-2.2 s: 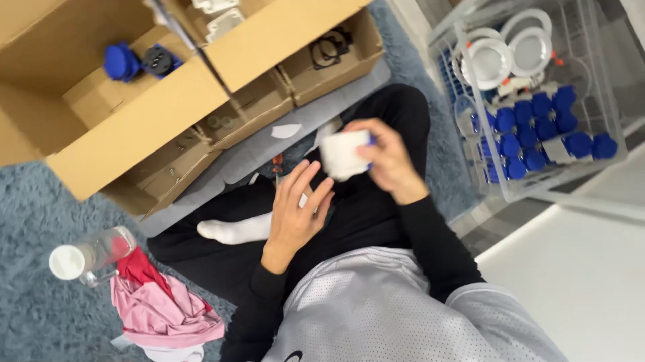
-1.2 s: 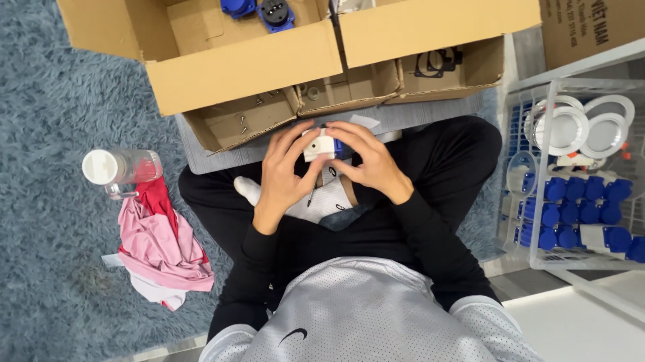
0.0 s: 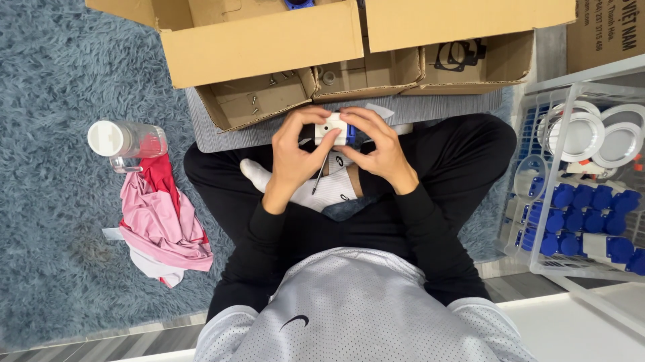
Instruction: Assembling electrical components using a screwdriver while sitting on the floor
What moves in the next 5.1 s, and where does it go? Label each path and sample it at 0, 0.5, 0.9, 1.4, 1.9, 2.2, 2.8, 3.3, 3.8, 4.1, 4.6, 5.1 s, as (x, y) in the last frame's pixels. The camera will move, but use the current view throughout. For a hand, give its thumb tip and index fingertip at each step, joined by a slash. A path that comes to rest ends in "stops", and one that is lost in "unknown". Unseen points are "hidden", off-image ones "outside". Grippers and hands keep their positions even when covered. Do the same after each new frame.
orange-handled screwdriver: (321, 171) (321, 171) (321, 171) (321, 171) (321, 171) (321, 171) hidden hidden (344, 181) (359, 192) (430, 150) (420, 144)
left hand: (338, 130)/(324, 125) (329, 134)/(330, 121) (340, 143)/(340, 129) (342, 134)/(332, 119) (330, 136)/(338, 129) (338, 133)/(337, 124) (378, 162)/(364, 152) (338, 152)/(329, 144) (340, 185)/(345, 176) (354, 195)/(353, 192) (347, 149)/(343, 121) (346, 141)/(346, 119)
right hand: (336, 145)/(339, 116) (336, 144)/(340, 116) (336, 146)/(340, 116) (336, 146)/(339, 117) (334, 148)/(338, 116) (334, 147)/(339, 116) (337, 147)/(341, 120) (333, 155)/(345, 114) (387, 171)/(393, 148) (385, 189)/(380, 177) (483, 149)/(478, 142) (475, 140)/(469, 131)

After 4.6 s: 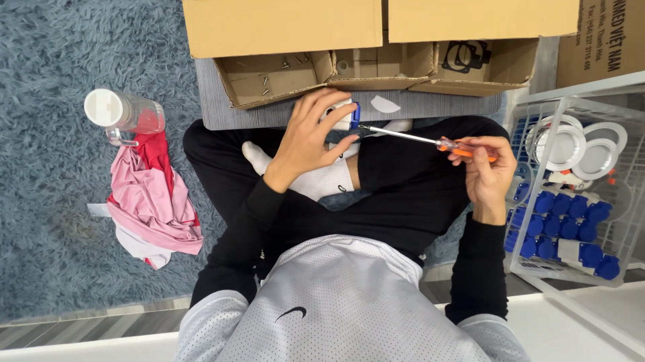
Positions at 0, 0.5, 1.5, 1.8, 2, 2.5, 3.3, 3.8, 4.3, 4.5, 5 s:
orange-handled screwdriver: (433, 143) (425, 136) (421, 138) (422, 135) (421, 134) (424, 132) (424, 127) (426, 128) (428, 128) stops
right hand: (482, 148)/(477, 140) (475, 138)/(469, 130) (460, 132)/(449, 133) (449, 145)/(457, 135) (454, 140)/(453, 126) (447, 144)/(456, 130) (449, 138)/(453, 120) (451, 135)/(459, 124) (452, 132)/(458, 122) (449, 133)/(455, 117) (453, 139)/(461, 123)

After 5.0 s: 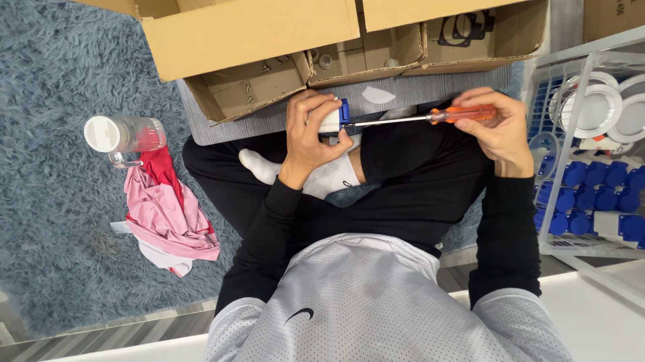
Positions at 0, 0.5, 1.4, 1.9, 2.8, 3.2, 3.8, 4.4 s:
orange-handled screwdriver: (423, 118) (426, 118) (427, 118) (430, 118) (440, 116) (438, 119) (434, 124) (426, 123)
left hand: (343, 123)/(338, 102) (342, 124)/(337, 102) (342, 125)/(338, 103) (345, 124)/(338, 103) (273, 95)/(260, 101) (350, 138)/(332, 98) (339, 137)/(336, 118) (339, 133)/(342, 118)
right hand: (456, 124)/(463, 106) (457, 122)/(465, 103) (462, 106)/(455, 104) (461, 127)/(468, 117) (474, 135)/(482, 120) (490, 122)/(489, 116) (482, 124)/(482, 118) (475, 118)/(472, 110)

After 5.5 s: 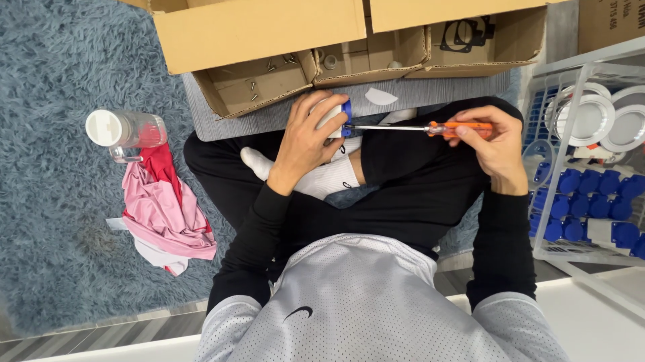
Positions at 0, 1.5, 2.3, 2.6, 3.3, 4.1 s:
right hand: (457, 126)/(459, 115) (446, 136)/(451, 114) (465, 115)/(449, 121) (459, 128)/(464, 116) (452, 138)/(464, 123) (451, 133)/(452, 118)

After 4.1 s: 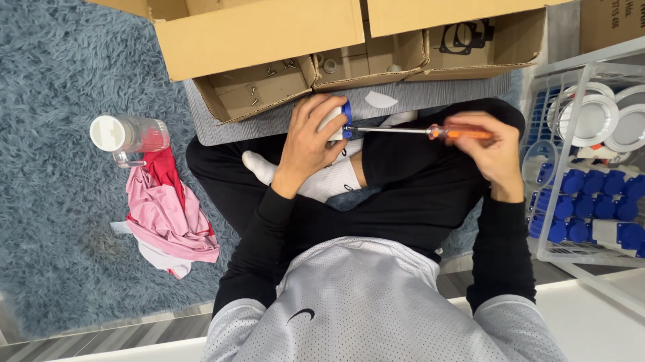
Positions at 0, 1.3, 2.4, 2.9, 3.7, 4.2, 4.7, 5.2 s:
white and blue electrical socket: (334, 121) (334, 120) (330, 113) stops
left hand: (345, 131)/(347, 120) (344, 131)/(346, 122) (342, 136)/(345, 122) (345, 121)/(344, 113) (348, 121)/(342, 104) stops
right hand: (452, 135)/(452, 120) (452, 138)/(460, 122) (456, 141)/(460, 126) (451, 140)/(454, 126) (449, 142)/(451, 121) (447, 136)/(452, 124) (456, 131)/(464, 113) (454, 132)/(462, 118)

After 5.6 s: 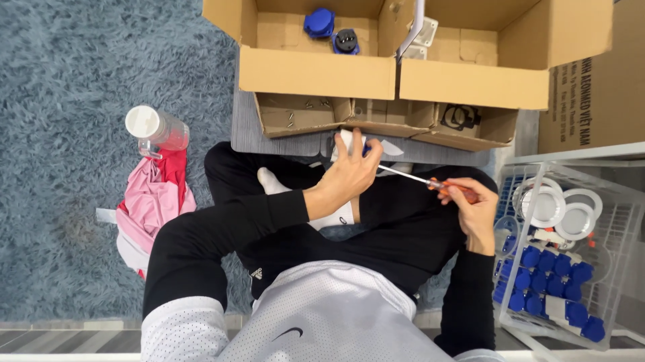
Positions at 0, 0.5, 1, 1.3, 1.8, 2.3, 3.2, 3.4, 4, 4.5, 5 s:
orange-handled screwdriver: (424, 181) (429, 181) (428, 183) (424, 184) (427, 183) (438, 187) (438, 182) (438, 183) (433, 186) (429, 183) (425, 183)
left hand: (368, 159)/(368, 148) (369, 164)/(369, 156) (370, 161)/(366, 160) (368, 163)/(364, 163) (366, 160)/(367, 158) (363, 160)/(367, 154) (354, 163)/(359, 134) (349, 171)/(358, 142) (364, 168)/(357, 161) (365, 164)/(369, 154) (365, 162)/(369, 155)
right hand: (449, 187)/(449, 180) (449, 193)/(457, 180) (451, 195)/(455, 190) (452, 184)/(445, 182) (451, 195)/(454, 190) (465, 201)/(469, 194) (478, 190)/(476, 187) (478, 190)/(477, 188) (471, 190)/(471, 187) (467, 185)/(466, 183) (454, 191)/(457, 183)

